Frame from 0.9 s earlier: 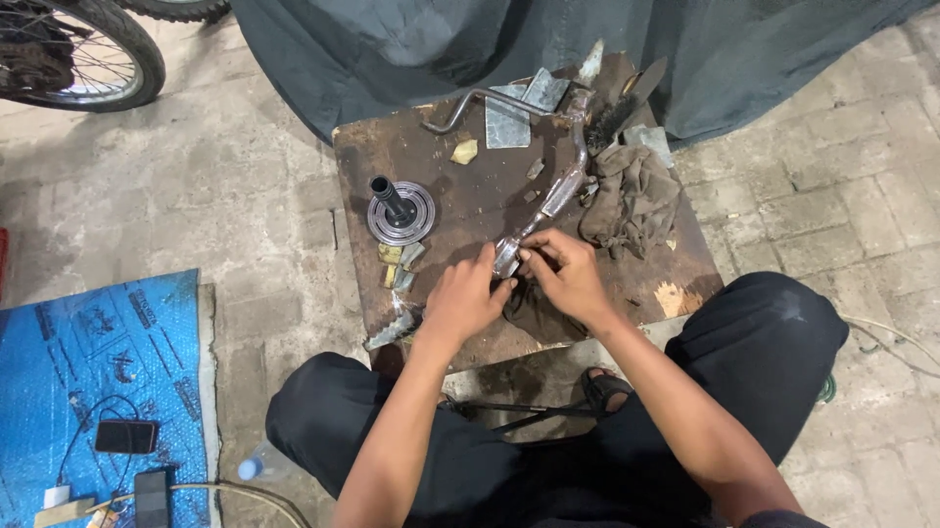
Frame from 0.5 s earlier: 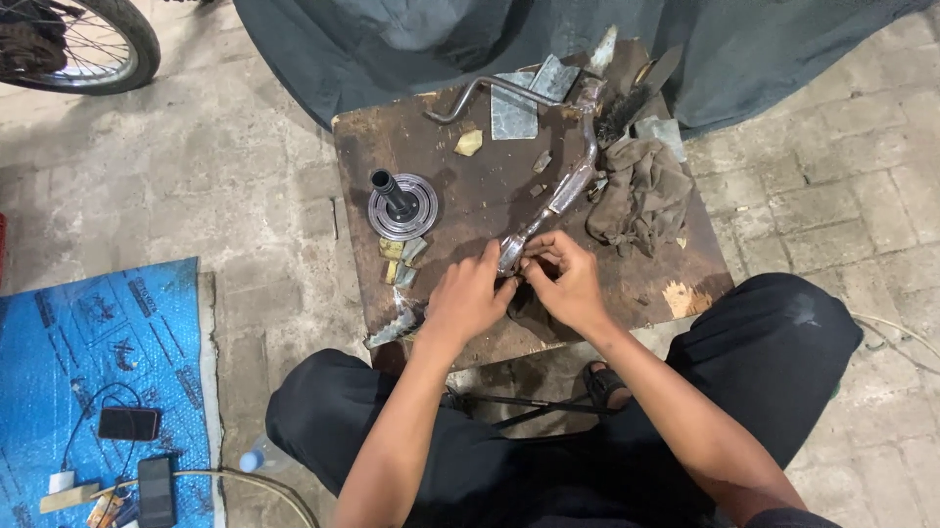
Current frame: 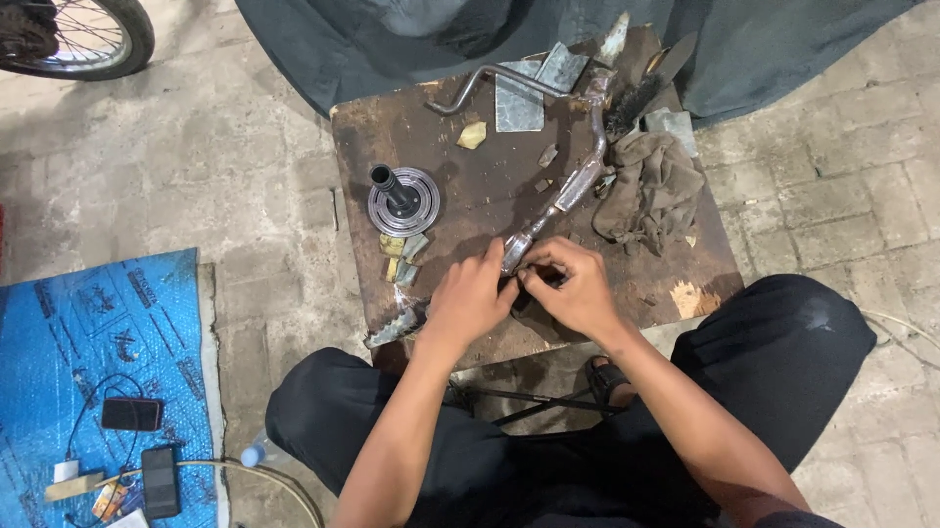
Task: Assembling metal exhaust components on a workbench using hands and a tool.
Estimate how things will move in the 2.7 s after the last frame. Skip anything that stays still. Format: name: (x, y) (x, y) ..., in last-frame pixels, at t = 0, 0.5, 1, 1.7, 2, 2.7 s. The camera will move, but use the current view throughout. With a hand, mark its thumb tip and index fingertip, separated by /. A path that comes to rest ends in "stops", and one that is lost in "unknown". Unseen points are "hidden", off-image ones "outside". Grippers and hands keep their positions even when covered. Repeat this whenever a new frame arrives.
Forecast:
small dark abrasive piece: (524, 268) (535, 253) (533, 251) (531, 252) (531, 252) (529, 259)
right hand: (525, 274)/(523, 264) (544, 255)/(542, 242) (541, 254)/(536, 246) (531, 254)/(529, 254) stops

